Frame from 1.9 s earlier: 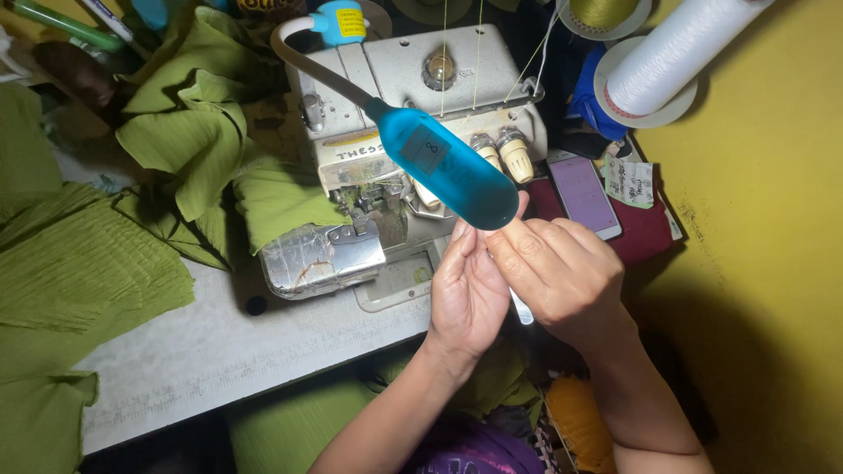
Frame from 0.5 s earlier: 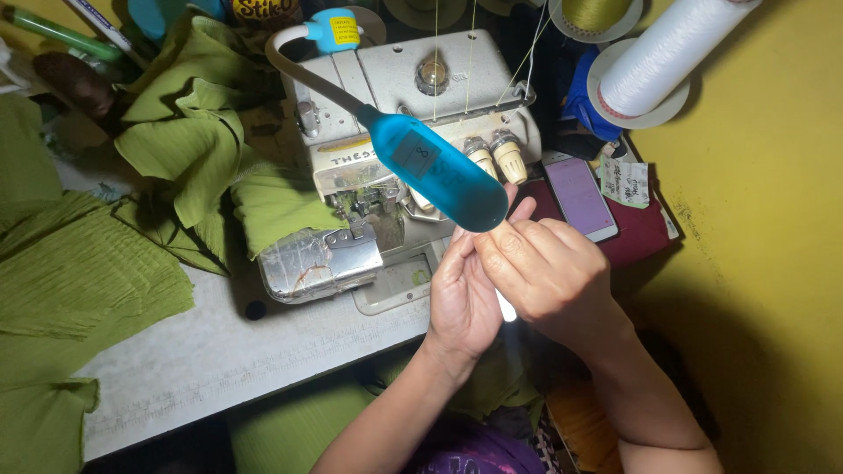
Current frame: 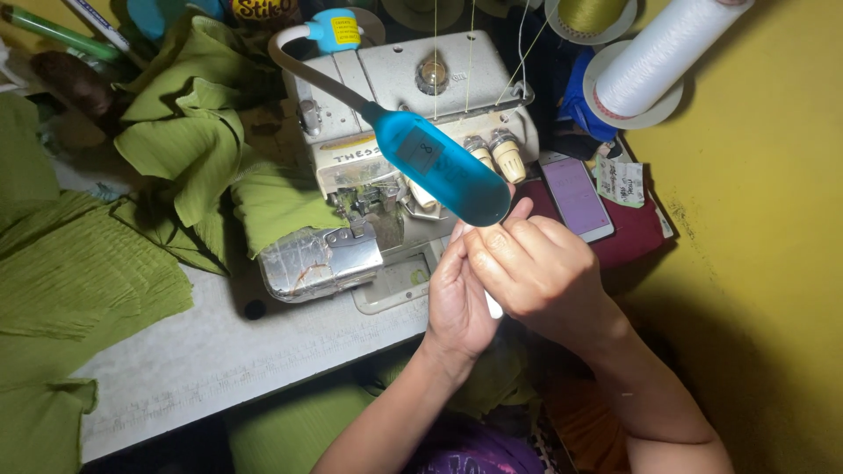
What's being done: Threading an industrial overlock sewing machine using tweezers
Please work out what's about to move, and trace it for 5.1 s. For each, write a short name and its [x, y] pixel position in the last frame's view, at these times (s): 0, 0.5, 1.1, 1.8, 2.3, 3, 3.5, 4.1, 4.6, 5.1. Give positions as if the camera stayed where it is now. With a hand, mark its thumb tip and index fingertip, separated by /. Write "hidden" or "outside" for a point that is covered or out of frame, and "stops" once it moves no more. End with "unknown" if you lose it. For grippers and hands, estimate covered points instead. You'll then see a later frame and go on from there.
metal tweezers: [490, 295] [494, 296] [488, 295] [487, 295] [522, 287] [544, 256] [517, 278] [487, 288] [484, 288] [474, 290]
left hand: [482, 228]/[488, 186] [484, 227]/[494, 188] [479, 224]/[493, 187] [480, 220]/[502, 190] [475, 234]/[487, 193] [473, 233]/[485, 194] [471, 233]/[486, 195] [473, 233]/[487, 196] [473, 234]/[486, 198] [470, 238]/[482, 204]
right hand: [473, 251]/[464, 232] [480, 247]/[471, 230] [476, 246]/[479, 240] [471, 247]/[474, 243] [503, 249]/[487, 241] [505, 222]/[515, 228] [505, 233]/[491, 226] [482, 238]/[467, 220] [481, 243]/[463, 221] [479, 246]/[454, 222]

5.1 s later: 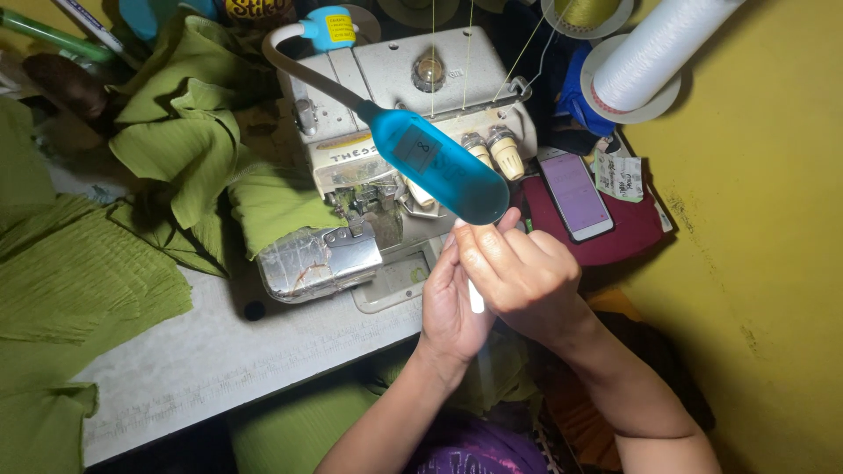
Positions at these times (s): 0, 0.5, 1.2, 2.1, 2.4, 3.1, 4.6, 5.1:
metal tweezers: [473, 288] [547, 296] [562, 285] [544, 261] [517, 274] [513, 276] [520, 274] [511, 279]
left hand: [468, 236]/[480, 201] [457, 267]/[457, 226] [462, 243]/[472, 238] [477, 228]/[500, 232] [477, 231]/[497, 222] [475, 235]/[494, 212] [475, 237]/[495, 233] [483, 230]/[505, 221]
right hand: [477, 244]/[452, 220] [527, 275]/[506, 269] [528, 276]/[540, 282] [506, 213]/[508, 221] [497, 223]/[488, 223] [499, 229]/[481, 223] [506, 235]/[485, 225] [503, 266]/[480, 217]

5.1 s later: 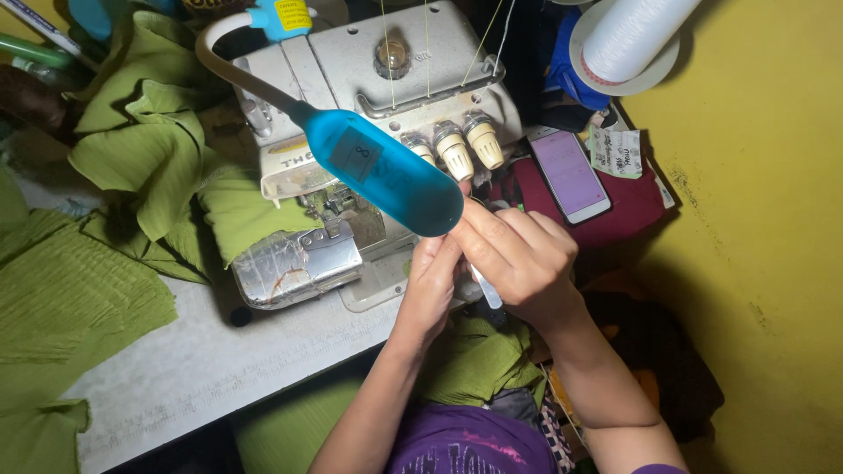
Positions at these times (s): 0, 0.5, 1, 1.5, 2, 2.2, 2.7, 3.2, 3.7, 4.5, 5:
metal tweezers: [482, 280] [530, 250] [527, 160] [527, 146] [549, 270] [494, 250] [480, 263] [481, 271] [482, 265] hidden hidden
blue gooseneck lamp: [385, 171] [385, 171] [385, 171] [385, 171] [385, 171] [385, 171] [385, 171] [385, 171] outside outside outside
sewing machine front cover: [399, 233] [399, 233] [399, 233] [399, 233] [399, 233] [399, 233] [399, 233] [399, 233] [399, 233] [399, 233] [433, 239]
green thread strand: hidden hidden hidden hidden [448, 266] [449, 287] [455, 322] [442, 338] [446, 331] [380, 269] [360, 271]
left hand: [460, 224]/[485, 211] [455, 254]/[471, 226] [413, 228]/[414, 208] [414, 208]/[419, 217] [452, 300]/[455, 306] [452, 324]/[450, 331] [462, 374]/[457, 377] [423, 214]/[456, 175] [20, 212]/[65, 260] [346, 305]/[365, 301] [326, 326]/[325, 298]
right hand: [471, 267]/[447, 213] [476, 223]/[476, 227] [477, 169]/[491, 175] [482, 169]/[487, 162] [542, 261]/[517, 266] [468, 245]/[457, 237] [441, 266]/[430, 256] [451, 273]/[438, 273] [451, 270]/[436, 271] [448, 258]/[438, 273] [411, 270]/[432, 291]

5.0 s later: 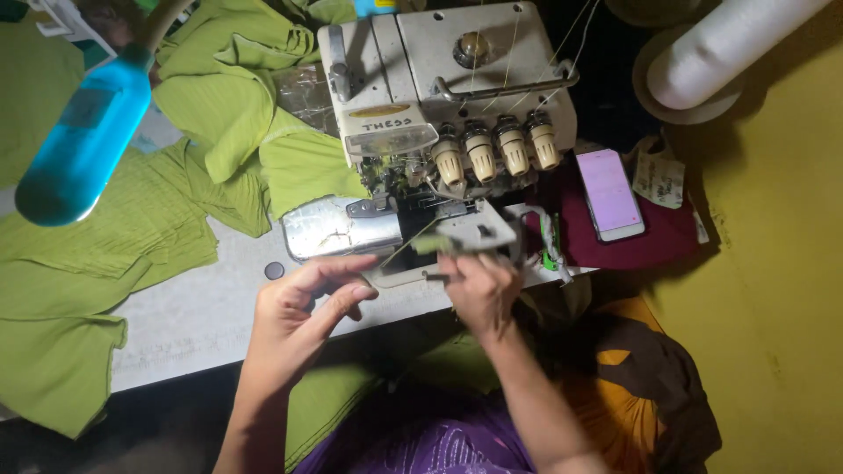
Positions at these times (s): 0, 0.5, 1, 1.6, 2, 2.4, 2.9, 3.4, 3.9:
green thread snips: [549, 242] [549, 242] [549, 242] [549, 242] [549, 242] [560, 229] [511, 290] [509, 287] [525, 286]
green thread strand: [406, 244] hidden hidden [502, 304] [483, 334] [443, 226] [446, 209] stops
left hand: [366, 289]/[369, 263] [462, 324]/[467, 308] [461, 344]/[462, 316] [463, 310]/[499, 300] [436, 293]/[431, 299] [433, 281]/[424, 289] [449, 259]/[436, 260] [444, 256]/[437, 257] [445, 255]/[444, 254]
right hand: [441, 257]/[457, 280] [442, 341]/[450, 307] [506, 307]/[482, 295] [486, 357]/[477, 361] [604, 276]/[592, 276] [549, 238]/[564, 234] [504, 305]/[512, 282] [496, 297]/[495, 284] [510, 292]/[513, 274]

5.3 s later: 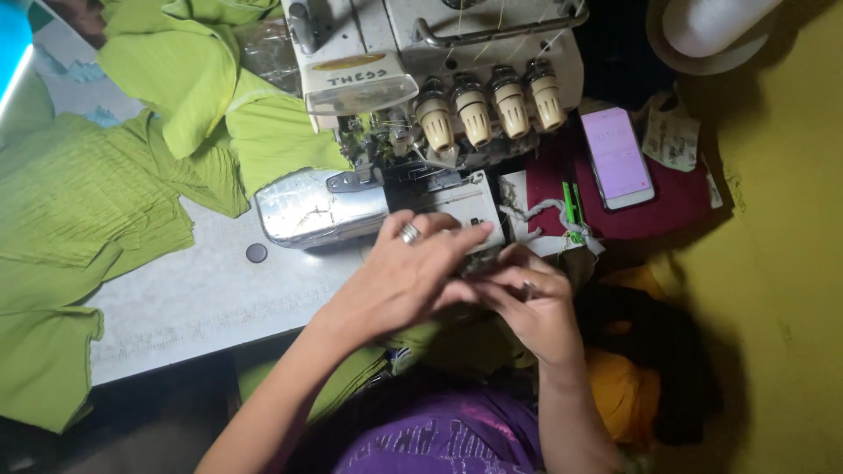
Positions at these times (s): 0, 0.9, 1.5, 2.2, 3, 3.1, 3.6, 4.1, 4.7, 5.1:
metal tweezers: [507, 276] [521, 236] [520, 243] [568, 266] [557, 280] [554, 278] [574, 248] [516, 237] [516, 201] [514, 200]
green thread strand: hidden [472, 231] [474, 223] [434, 182] [470, 241] [469, 241] hidden hidden [439, 171] [441, 171]
left hand: [476, 306]/[483, 242] [456, 239]/[462, 228] [457, 239]/[454, 231] [453, 234]/[444, 237] [463, 237]/[461, 236] [463, 236]/[460, 238] [425, 241]/[441, 222] [407, 224]/[420, 207] [403, 203]/[416, 193] [410, 199]/[420, 193]
right hand: [473, 285]/[474, 278] [521, 207]/[470, 250] [467, 241]/[468, 246] [559, 265]/[558, 263] [518, 268]/[535, 268] [517, 266]/[533, 267] [554, 233]/[559, 234] [507, 223]/[515, 226] [506, 194]/[515, 192] [502, 193]/[513, 190]

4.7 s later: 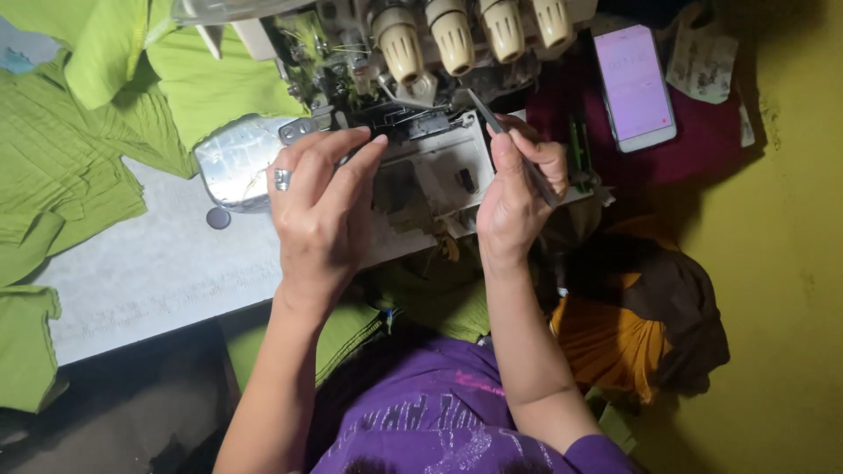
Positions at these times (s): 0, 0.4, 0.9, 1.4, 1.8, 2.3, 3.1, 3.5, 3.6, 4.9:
metal tweezers: [512, 147] [510, 147] [503, 144] [504, 146] [509, 146] [510, 142] [512, 144] [513, 148] [511, 148] [508, 168]
right hand: [501, 140]/[511, 136] [496, 138]/[509, 135] [492, 144]/[504, 138] [492, 148]/[508, 140] [495, 145]/[509, 139] [495, 142]/[511, 138] [497, 143]/[510, 140] [498, 146]/[514, 142] [494, 149]/[513, 143] [493, 166]/[510, 160]

